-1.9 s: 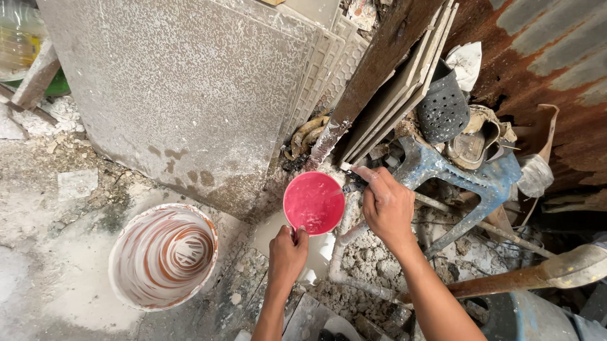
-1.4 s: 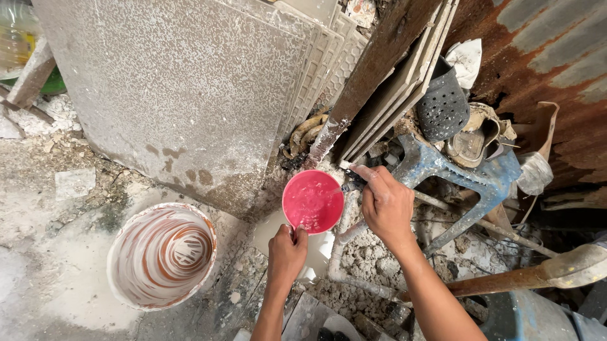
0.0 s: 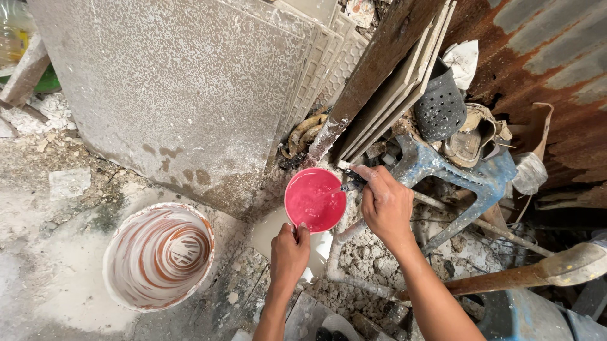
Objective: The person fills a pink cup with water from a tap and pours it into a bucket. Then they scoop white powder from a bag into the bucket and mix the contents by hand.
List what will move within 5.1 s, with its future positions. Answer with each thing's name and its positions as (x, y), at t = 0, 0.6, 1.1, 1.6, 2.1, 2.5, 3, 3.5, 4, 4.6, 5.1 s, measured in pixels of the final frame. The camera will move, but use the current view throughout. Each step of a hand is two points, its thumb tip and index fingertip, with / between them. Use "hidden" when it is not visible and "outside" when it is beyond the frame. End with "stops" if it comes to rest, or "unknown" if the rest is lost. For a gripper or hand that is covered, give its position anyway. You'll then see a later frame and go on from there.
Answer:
pink plastic cup with handle: (315, 200) (311, 196) (321, 190) (323, 200) (335, 195) (341, 192) (355, 169) (359, 178) (306, 224) (162, 284) (138, 329)
black tap handle: (359, 177) (354, 173) (361, 168) (364, 175) (374, 171) (378, 169) (389, 151) (393, 160) (393, 201) stops
left hand: (305, 229)/(302, 242) (299, 221)/(297, 232) (307, 213)/(305, 226) (309, 226)/(308, 239) (321, 215)/(320, 228) (323, 214)/(323, 226) (342, 189)/(340, 202) (338, 201)/(338, 214) (290, 256)/(288, 270) (167, 315)/(164, 327) outside
right hand: (374, 188)/(359, 174) (367, 176)/(350, 162) (375, 166)/(359, 153) (381, 180)/(364, 167) (397, 168)/(381, 155) (396, 167)/(380, 154) (415, 138)/(400, 126) (414, 154)/(397, 149) (402, 222)/(388, 228) (231, 282)/(226, 277) (222, 300)/(218, 294)

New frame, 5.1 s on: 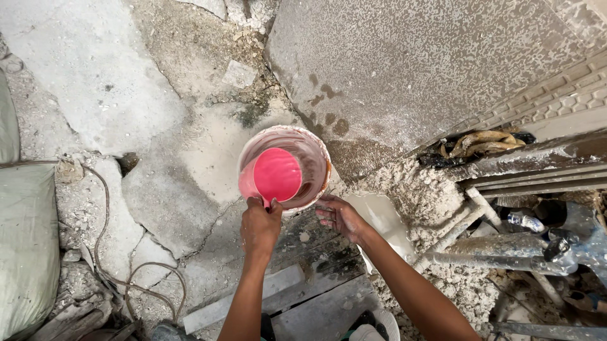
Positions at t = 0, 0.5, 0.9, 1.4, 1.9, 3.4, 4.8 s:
pink plastic cup with handle: (274, 175) (240, 172) (237, 168) (306, 156) (468, 234) (488, 214) (479, 218)
black tap handle: (534, 224) (534, 224) (534, 224) (534, 224) (513, 226) (510, 205) (506, 206)
left hand: (276, 200)/(262, 206) (254, 201)/(240, 205) (254, 205)/(242, 205) (303, 194)/(292, 192) (444, 267)/(430, 260) (455, 240)/(447, 235) (444, 243)/(440, 243)
right hand: (326, 202)/(319, 197) (322, 204)/(317, 200) (332, 210)/(325, 203) (491, 300)/(480, 263) (554, 242)/(569, 232) (593, 222)/(580, 205) (593, 233)/(585, 211)

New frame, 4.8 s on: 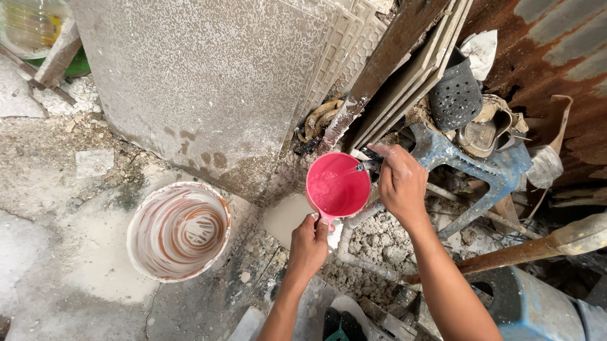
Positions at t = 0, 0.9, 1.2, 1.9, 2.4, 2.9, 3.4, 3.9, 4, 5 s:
pink plastic cup with handle: (338, 185) (334, 186) (331, 186) (333, 186) (333, 186) (331, 190) (327, 191) (326, 192) stops
left hand: (323, 221)/(325, 221) (321, 219)/(323, 221) (319, 217)/(320, 223) (321, 215)/(322, 222) (322, 216)/(324, 225) (321, 219)/(321, 226) (318, 222)/(318, 231) (317, 222)/(317, 231) (317, 221)/(317, 230) (312, 221)/(312, 227)

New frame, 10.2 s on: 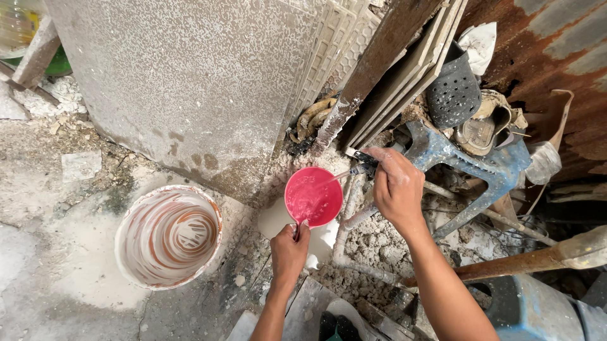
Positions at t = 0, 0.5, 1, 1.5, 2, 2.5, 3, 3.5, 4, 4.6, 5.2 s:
pink plastic cup with handle: (313, 196) (313, 198) (314, 200) (318, 200) (300, 202) (141, 253) (48, 299) (17, 270) (118, 257) (301, 90) (350, 182)
black tap handle: (367, 159) (368, 160) (370, 162) (373, 168) (387, 162) (387, 162) (387, 162) (387, 162) (387, 162) (387, 162) (386, 157)
left hand: (305, 226)/(305, 235) (305, 229)/(306, 238) (305, 231)/(305, 238) (309, 230)/(310, 240) (289, 234)/(283, 250) (140, 298)/(132, 308) (78, 326)/(69, 331) (64, 306)/(49, 308) (140, 302)/(131, 293) (293, 174)/(288, 147) (343, 234)/(340, 223)
right hand: (386, 165)/(368, 151) (389, 166)/(371, 152) (389, 166)/(371, 154) (390, 171)/(368, 173) (407, 181)/(388, 186) (258, 230)/(243, 233) (212, 272)/(210, 257) (240, 229)/(233, 227) (280, 217)/(272, 210) (457, 214)/(441, 207) (380, 148)/(386, 141)

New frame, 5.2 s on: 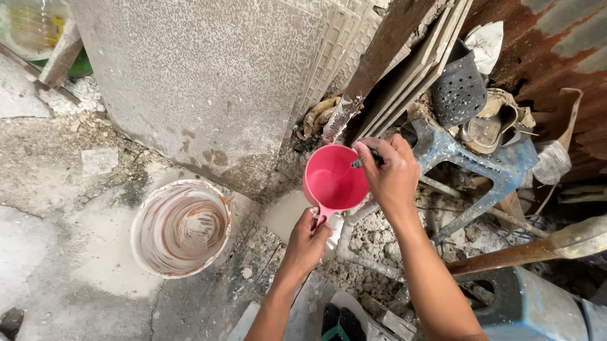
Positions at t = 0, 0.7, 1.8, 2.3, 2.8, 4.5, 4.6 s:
pink plastic cup with handle: (336, 178) (330, 182) (328, 185) (331, 184) (291, 182) hidden outside
black tap handle: (376, 155) (375, 155) (369, 157) (370, 156) (396, 120) stops
left hand: (327, 227)/(326, 217) (322, 229)/(320, 220) (319, 229)/(318, 227) (322, 226)/(322, 226) (279, 221)/(277, 226) unknown
right hand: (358, 147)/(364, 141) (367, 150)/(362, 146) (382, 164)/(362, 152) (385, 163)/(364, 152) (393, 166)/(382, 179) (319, 171)/(311, 170) (284, 165)/(278, 165)

